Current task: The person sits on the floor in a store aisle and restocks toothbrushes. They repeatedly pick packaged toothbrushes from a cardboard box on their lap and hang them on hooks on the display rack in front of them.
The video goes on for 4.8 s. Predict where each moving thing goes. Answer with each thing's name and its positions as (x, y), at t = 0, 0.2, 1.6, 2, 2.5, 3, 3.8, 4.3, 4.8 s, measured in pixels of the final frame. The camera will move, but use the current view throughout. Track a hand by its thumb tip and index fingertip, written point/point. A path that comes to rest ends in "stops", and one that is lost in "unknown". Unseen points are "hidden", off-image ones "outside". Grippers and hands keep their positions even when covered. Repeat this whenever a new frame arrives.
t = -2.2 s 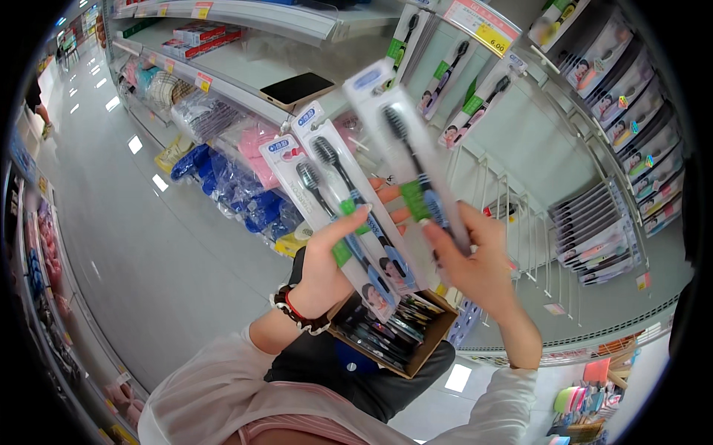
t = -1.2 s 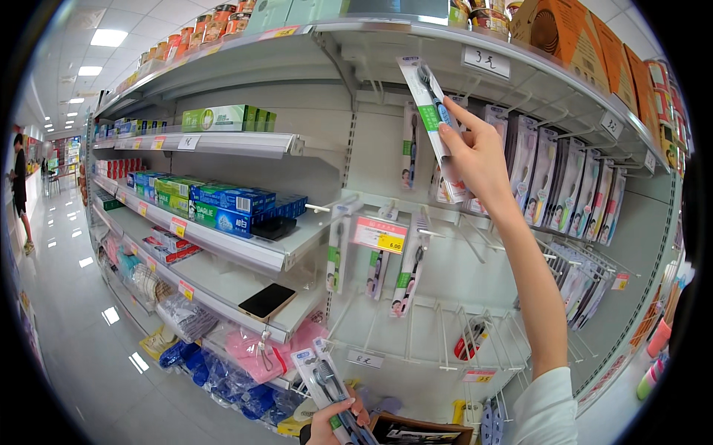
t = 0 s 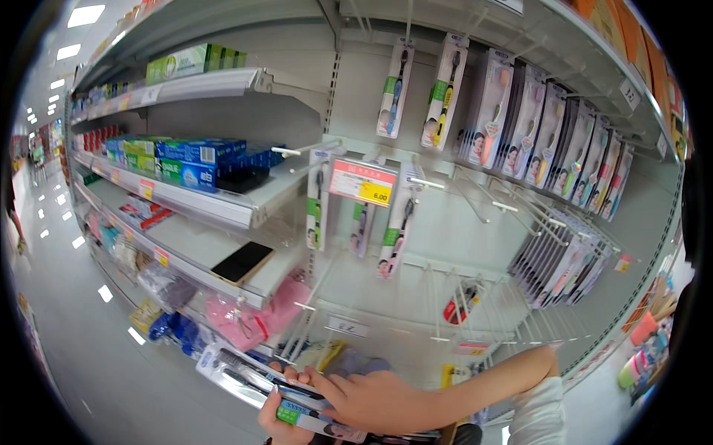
blue toothbrush in white pack: (278, 378) (311, 348) (410, 83) (396, 80) (396, 80) (396, 80) hidden hidden hidden
blue toothbrush in white pack: (278, 400) (305, 399) (323, 390) (301, 385) (293, 361) (437, 57) (402, 83) stops
left hand: (290, 393)/(294, 373) (301, 388)/(313, 354) (357, 401)/(359, 394) (289, 387)/(300, 373) (289, 406)/(302, 345) (376, 402)/(381, 373) (380, 414)/(388, 405) (368, 439)/(370, 425) outside/(357, 429)
right hand: (327, 410)/(319, 384) (372, 378)/(348, 343) (421, 118)/(425, 80) (340, 401)/(329, 363) (350, 395)/(309, 345) (459, 87)/(459, 43) (445, 128)/(449, 74) (482, 424)/(471, 404) outside/(423, 428)

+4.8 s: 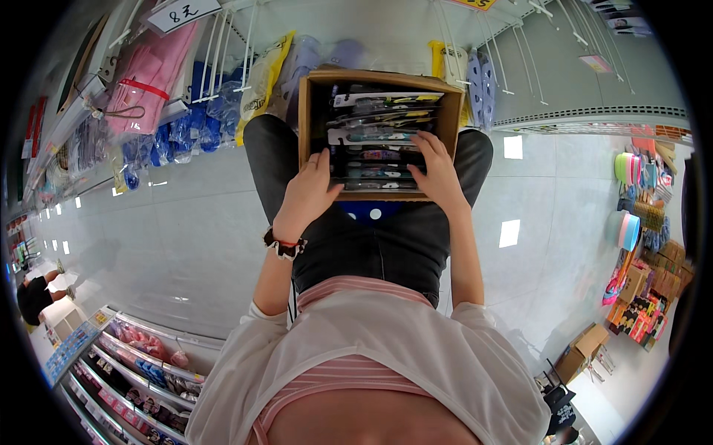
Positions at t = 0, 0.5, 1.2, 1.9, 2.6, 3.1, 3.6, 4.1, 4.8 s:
yellow toothbrush in white pack: (387, 100) (387, 100) (383, 108) (274, 104) hidden hidden hidden hidden hidden
left hand: (338, 185)/(324, 150) (355, 171)/(325, 133) (356, 174)/(327, 138) (342, 165)/(349, 159) (348, 148)/(343, 125) (356, 184)/(343, 130) (358, 191)/(345, 137) (356, 192)/(344, 139) (352, 178)/(333, 126)
right hand: (414, 167)/(414, 137) (405, 143)/(405, 99) (414, 108)/(414, 103) (336, 148)/(332, 130) unknown

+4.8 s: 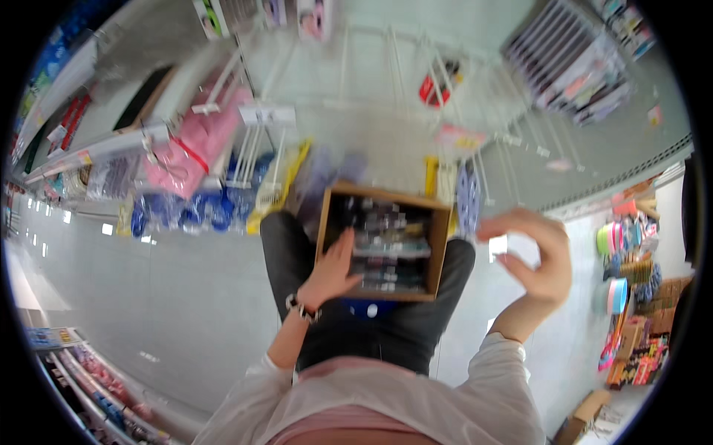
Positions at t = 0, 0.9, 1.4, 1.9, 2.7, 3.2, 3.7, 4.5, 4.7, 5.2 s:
yellow toothbrush in white pack: hidden hidden hidden hidden (376, 239) (368, 235) (402, 231) (426, 207) (415, 188) (459, 186)
yellow toothbrush in white pack: hidden hidden hidden hidden (317, 212) (317, 228) (317, 244) (355, 249) (374, 257) (391, 253)
teal toothbrush in black pack: hidden hidden hidden hidden (347, 246) (336, 250) (347, 241) (383, 257) (395, 272) (403, 270)
right hand: (497, 256)/(491, 226) (401, 257)/(408, 211) (401, 248)/(400, 215) (399, 241)/(397, 214) (347, 268)/(347, 243) (362, 252)/(364, 232) (409, 232)/(405, 219) (407, 224)/(418, 204) (405, 209)/(418, 182) (436, 217)/(442, 178)

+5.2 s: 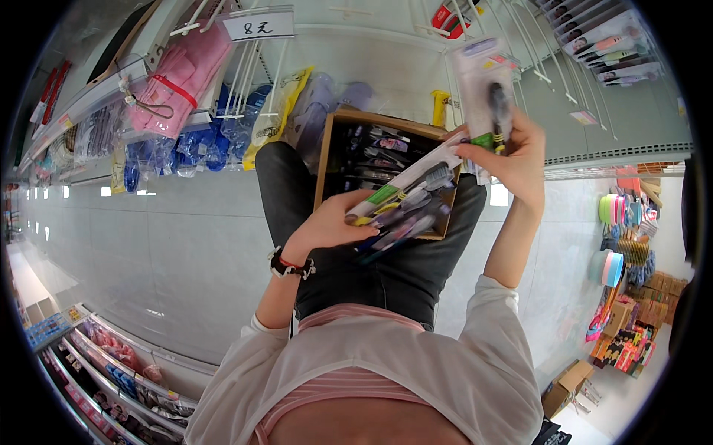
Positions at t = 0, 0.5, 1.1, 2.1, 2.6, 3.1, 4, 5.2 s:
yellow toothbrush in white pack: (488, 111) (556, 151) (465, 136) (344, 149) (287, 104) hidden hidden hidden
yellow toothbrush in white pack: (399, 187) (461, 185) (402, 203) (309, 166) (239, 159) (258, 154) (198, 140) hidden
purple toothbrush in black pack: (401, 231) (373, 183) (387, 183) stops
gray toothbrush in black pack: hidden (362, 171) (384, 166) stops
left hand: (375, 234)/(377, 198) (376, 192)/(371, 179) (402, 215)/(415, 202) (340, 186)/(339, 169) (288, 155)/(288, 137) (307, 154)/(306, 194) (187, 159)/(225, 123) (345, 142)/(353, 114)
right hand: (455, 146)/(462, 102) (524, 158)/(538, 149) (439, 150)/(448, 131) (338, 141)/(342, 132) (343, 150)/(341, 114) unknown

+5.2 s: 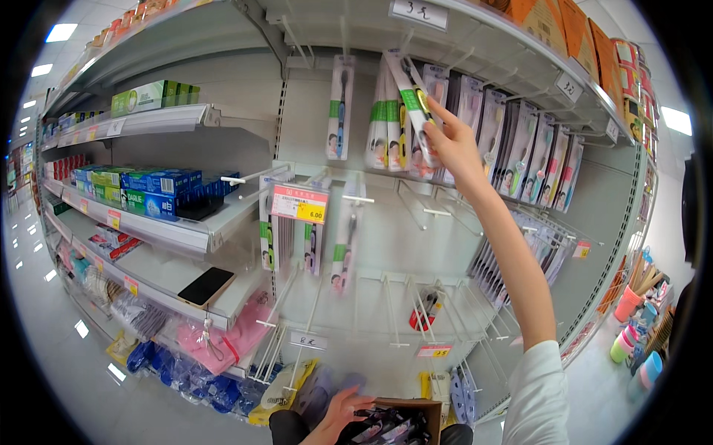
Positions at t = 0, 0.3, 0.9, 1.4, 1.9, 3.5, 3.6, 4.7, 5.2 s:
yellow toothbrush in white pack: (414, 109) (340, 123) hidden hidden hidden hidden hidden hidden hidden
teal toothbrush in black pack: hidden hidden outside outside (400, 441) (302, 293) stops
purple toothbrush in black pack: hidden (382, 437) (382, 437) (391, 437) (385, 439) (290, 414) (291, 414) (326, 379) (332, 350)
gray toothbrush in black pack: hidden hidden (372, 426) (372, 431) (370, 434) outside outside (305, 426) (299, 435)
left hand: (351, 407)/(355, 392) (352, 424)/(341, 407) outside/(351, 427) (369, 444)/(355, 432) outside/(373, 444) outside outside (313, 421)/(322, 426) (299, 426)/(311, 431)
right hand: (426, 124)/(428, 99) (442, 238)/(470, 173) outside/(422, 438) outside outside (312, 317)/(315, 319) (317, 323)/(318, 324) (356, 412)/(354, 407) (342, 374)/(339, 373)

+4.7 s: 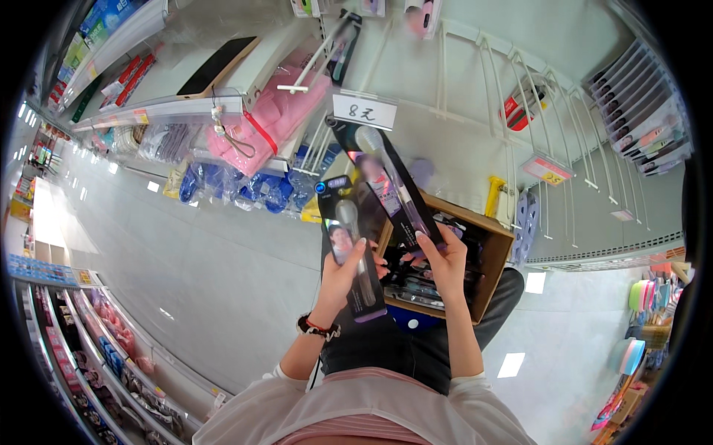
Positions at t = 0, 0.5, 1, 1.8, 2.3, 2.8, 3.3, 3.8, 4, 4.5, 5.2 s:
purple toothbrush in black pack: (387, 184) (402, 133) (398, 66) (388, 56) (388, 56) (388, 56) (388, 56) hidden hidden hidden hidden
gray toothbrush in black pack: (351, 247) (342, 258) (336, 244) (426, 188) (442, 176) (428, 140) (435, 79) hidden hidden hidden hidden
left hand: (361, 241)/(372, 246) (344, 247)/(358, 252) (326, 231)/(359, 240) (378, 234)/(400, 233) (387, 245)/(407, 252) (389, 252)/(404, 260) (389, 257)/(402, 262) (408, 287)/(397, 265) (405, 288)/(402, 268) (401, 290)/(401, 265) (413, 290)/(412, 270)
right hand: (420, 235)/(418, 224) (411, 169)/(407, 166) (408, 110)/(409, 117) (429, 227)/(429, 218) (446, 206)/(446, 206) (429, 161)/(430, 172) (438, 90)/(434, 103) (451, 253)/(453, 237) (444, 279)/(453, 245) (440, 288)/(449, 258) (444, 274)/(449, 240)

